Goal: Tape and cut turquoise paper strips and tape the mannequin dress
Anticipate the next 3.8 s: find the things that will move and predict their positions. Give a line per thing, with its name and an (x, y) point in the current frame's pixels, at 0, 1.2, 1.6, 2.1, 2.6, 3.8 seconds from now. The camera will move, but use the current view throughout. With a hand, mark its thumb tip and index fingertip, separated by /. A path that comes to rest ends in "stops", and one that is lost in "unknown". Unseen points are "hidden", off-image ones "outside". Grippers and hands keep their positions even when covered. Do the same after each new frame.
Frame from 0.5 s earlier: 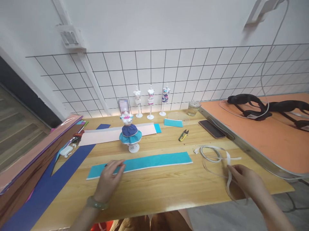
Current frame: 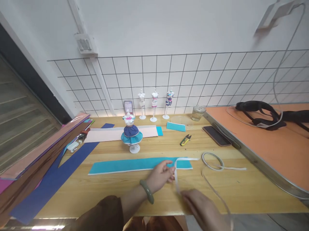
yellow and black thread snips: (185, 140) (186, 139) (191, 136) (203, 162) (197, 160) (248, 182)
long white tape backing strip: (177, 182) (169, 173) (165, 173) (165, 173) (165, 178) (75, 186)
left hand: (176, 167)/(173, 163) (180, 160)/(181, 166) (177, 158)/(178, 165) (176, 151)/(179, 156) (179, 152)/(182, 156) (84, 173)/(88, 175)
right hand: (187, 199)/(180, 198) (185, 140)/(187, 138) (188, 140)/(189, 139) (205, 169)/(202, 162) (202, 167)/(198, 165) (172, 189)/(166, 183)

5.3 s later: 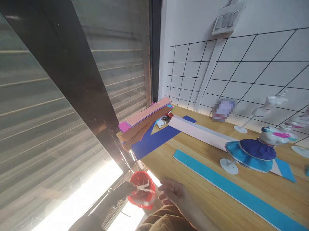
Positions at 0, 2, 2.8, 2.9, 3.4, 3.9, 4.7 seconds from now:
mini mannequin in blue and turquoise dress: (256, 151) (261, 152) (261, 171) (261, 173) (253, 168) (254, 164) (259, 164)
left hand: (139, 189)/(135, 195) (300, 149)/(265, 115) (306, 160)/(293, 126) (305, 161)/(293, 127) (299, 160)/outside (296, 159)/outside (301, 160)/outside
right hand: (162, 189)/(159, 182) (296, 195)/(270, 187) outside outside outside/(307, 155) outside/(308, 155) outside

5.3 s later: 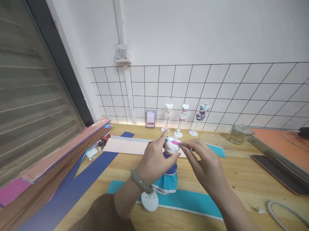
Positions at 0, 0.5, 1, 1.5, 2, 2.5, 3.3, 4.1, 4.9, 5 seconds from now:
mini mannequin in blue and turquoise dress: (168, 169) (165, 172) (165, 171) (166, 169) (164, 169) (164, 169) (160, 160) (183, 174) (183, 179) (184, 180)
left hand: (178, 153)/(169, 128) (176, 155)/(171, 130) (176, 154)/(171, 129) (177, 154)/(170, 128) (176, 153)/(173, 129) (176, 153)/(173, 130) (163, 134)/(177, 143) (182, 150)/(176, 135) (181, 148)/(183, 139) (182, 149)/(186, 140)
right hand: (185, 150)/(181, 148) (182, 151)/(178, 150) (182, 153)/(178, 148) (186, 149)/(184, 149) (185, 150)/(182, 147) (183, 150)/(181, 149) (191, 150)/(186, 148) (187, 150)/(185, 148) (190, 148)/(187, 150) (191, 147)/(188, 150)

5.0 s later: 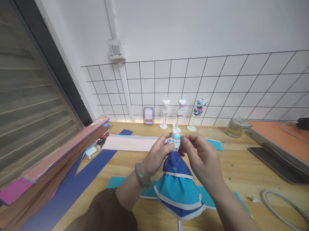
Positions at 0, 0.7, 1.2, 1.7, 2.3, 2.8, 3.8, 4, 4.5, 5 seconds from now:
mini mannequin in blue and turquoise dress: (177, 173) (172, 170) (177, 169) (174, 173) (177, 172) (173, 173) (176, 172) (177, 173) (175, 170) (170, 169)
left hand: (175, 143)/(180, 135) (169, 140)/(177, 134) (175, 146)/(174, 131) (173, 144)/(179, 135) (174, 146)/(175, 132) (171, 143)/(180, 139) (172, 144)/(175, 131) (173, 146)/(175, 132) (171, 142)/(173, 130) (166, 139)/(174, 134)
right hand: (184, 141)/(182, 144) (189, 137)/(181, 139) (182, 145)/(179, 143) (187, 138)/(183, 145) (182, 145)/(179, 144) (188, 138)/(182, 145) (182, 146)/(176, 140) (182, 146)/(178, 144) (182, 149)/(175, 143) (191, 142)/(186, 142)

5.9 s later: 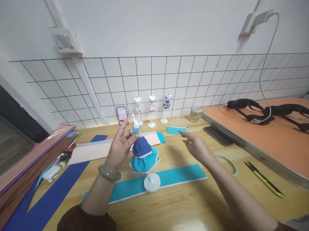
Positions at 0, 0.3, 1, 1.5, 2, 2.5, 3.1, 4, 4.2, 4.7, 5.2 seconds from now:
mini mannequin in blue and turquoise dress: (142, 151) (141, 145) (139, 155) (136, 152) (141, 153) (139, 154) (138, 153) (140, 154) (140, 154) (141, 155) (143, 155)
yellow and black thread snips: (264, 178) (247, 172) (175, 146) (135, 133) (141, 132) (139, 134) (139, 134) (143, 135) (144, 134) (145, 133) (146, 134)
left hand: (135, 136)/(127, 119) (133, 134)/(126, 117) (131, 133)/(139, 127) (128, 132)/(135, 124) (131, 133)/(134, 125) (133, 134)/(135, 127) (131, 134)/(134, 128) (133, 134)/(136, 128) (132, 134)/(136, 128) (135, 135)/(136, 128) (136, 136)/(137, 128)
right hand: (183, 139)/(180, 135) (231, 154)/(231, 157) (177, 148)/(172, 138) (149, 140)/(146, 128) (151, 140)/(148, 128) (149, 140)/(145, 127) (149, 140)/(145, 127) (151, 141)/(147, 129) stops

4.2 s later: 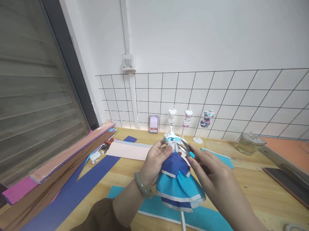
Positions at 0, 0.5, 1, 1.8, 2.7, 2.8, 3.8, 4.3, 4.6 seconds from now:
mini mannequin in blue and turquoise dress: (177, 171) (178, 172) (180, 173) (181, 175) (172, 163) (173, 165) (187, 202) (187, 199) (187, 193)
yellow and black thread snips: (189, 151) (189, 151) (188, 151) (187, 150) (223, 180) (222, 179) (234, 190) stops
left hand: (172, 146)/(174, 141) (174, 148)/(175, 142) (176, 150)/(176, 141) (178, 152)/(178, 144) (166, 141)/(172, 136) (168, 144)/(175, 139) (191, 172)/(195, 174) (185, 165)/(190, 172) (185, 160)/(188, 164)
right hand: (191, 160)/(187, 146) (191, 159)/(188, 145) (190, 159)/(186, 146) (189, 158)/(184, 147) (226, 185)/(222, 180) (224, 184)/(222, 178) (196, 177)/(191, 170) (198, 175)/(192, 167) (199, 173)/(196, 164)

